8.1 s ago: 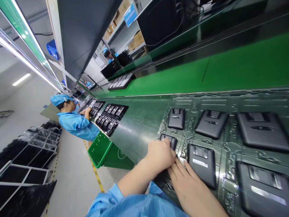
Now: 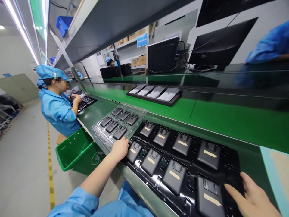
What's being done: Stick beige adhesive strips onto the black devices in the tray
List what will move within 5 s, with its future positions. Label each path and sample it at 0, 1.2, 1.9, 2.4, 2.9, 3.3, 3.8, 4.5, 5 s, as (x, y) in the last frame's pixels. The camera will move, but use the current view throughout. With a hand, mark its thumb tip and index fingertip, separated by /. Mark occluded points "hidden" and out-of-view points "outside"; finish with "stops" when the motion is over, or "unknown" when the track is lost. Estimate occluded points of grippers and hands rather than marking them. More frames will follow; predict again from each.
black plastic tray of eight black devices: (176, 164) (187, 173) stops
beige adhesive strip: (210, 154) (210, 154) hidden hidden (217, 162) (217, 162) (220, 164) stops
left hand: (128, 145)/(127, 145) (229, 166)/(229, 165) (234, 169)/(226, 166) (227, 164)/(221, 164) (222, 159)/(219, 160) (221, 157)/(220, 159) (229, 167)/(217, 158) (228, 167)/(216, 158) (229, 161)/(218, 156)
right hand: (226, 177)/(235, 167) (221, 170)/(234, 154) (224, 172)/(240, 155) (227, 172)/(238, 155) (230, 171)/(235, 155) (233, 174)/(236, 156) (225, 170)/(232, 153) (224, 169)/(232, 153) (227, 170)/(233, 153)

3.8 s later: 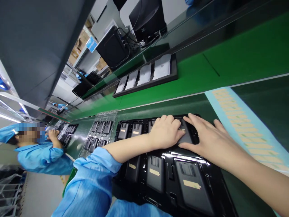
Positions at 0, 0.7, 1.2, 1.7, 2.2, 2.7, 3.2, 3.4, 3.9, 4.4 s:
beige adhesive strip: (153, 130) (153, 130) (153, 130) (153, 130) (153, 130) (153, 130) (159, 133) (160, 134) hidden hidden
left hand: (184, 132)/(176, 128) (184, 132)/(175, 128) (182, 126)/(176, 124) (183, 129)/(177, 128) (171, 123)/(172, 125) (145, 127)/(146, 129) (158, 140)/(152, 129) (158, 140)/(153, 130) stops
right hand: (181, 138)/(184, 116) (179, 138)/(183, 116) (180, 137)/(183, 115) (180, 138)/(183, 116) (181, 139)/(183, 116) (177, 138)/(181, 119) (150, 135)/(157, 134) (149, 136)/(156, 135) (145, 136)/(154, 137) (149, 134)/(156, 136)

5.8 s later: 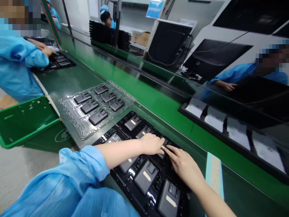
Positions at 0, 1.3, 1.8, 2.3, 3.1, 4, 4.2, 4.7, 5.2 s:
beige adhesive strip: (163, 148) (163, 144) (166, 146) hidden hidden (147, 142) (158, 152) (156, 154) hidden
left hand: (164, 153)/(160, 140) (157, 143)/(160, 143) (166, 147)/(158, 141) (167, 149)/(161, 143) (162, 144)/(159, 145) (141, 139)/(141, 141) (149, 148)/(150, 149) (156, 152)/(155, 155) (157, 152)/(153, 152)
right hand: (171, 154)/(163, 148) (154, 161)/(154, 151) (154, 160)/(154, 150) (155, 161)/(156, 149) (153, 160)/(151, 150) (163, 162)/(158, 149) (165, 158)/(158, 150) (158, 156)/(154, 159) (152, 158)/(151, 154)

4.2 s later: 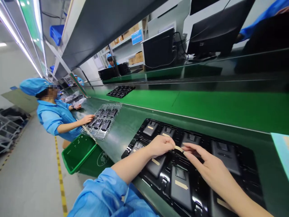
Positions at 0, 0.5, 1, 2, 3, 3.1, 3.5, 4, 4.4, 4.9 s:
left hand: (172, 148)/(172, 149) (180, 151)/(180, 154) (179, 150)/(179, 152) (160, 148)/(165, 144) (161, 148)/(167, 140) (161, 149)/(168, 142) (161, 148)/(168, 144) stops
right hand: (185, 151)/(181, 147) (181, 153)/(182, 158) (176, 157)/(178, 155) (168, 135)/(167, 139) (161, 139)/(165, 141) (159, 138)/(164, 140) (159, 138)/(165, 138) (163, 139)/(165, 141) (162, 138)/(163, 138) (163, 137)/(164, 134)

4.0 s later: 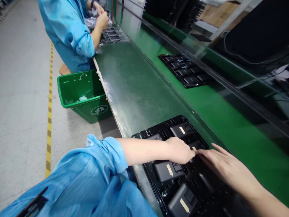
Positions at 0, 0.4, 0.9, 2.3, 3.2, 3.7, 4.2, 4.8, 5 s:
left hand: (183, 156)/(189, 155) (184, 156)/(189, 154) (184, 156)/(189, 156) (185, 155)/(190, 155) (188, 150)/(193, 149) (205, 155)/(195, 147) unknown
right hand: (203, 157)/(195, 155) (198, 152)/(196, 150) (201, 153)/(199, 147) (201, 152)/(201, 147) (195, 172)/(189, 157) (177, 162)/(180, 152) (177, 159)/(181, 150) (175, 158)/(181, 149) (173, 157)/(180, 149)

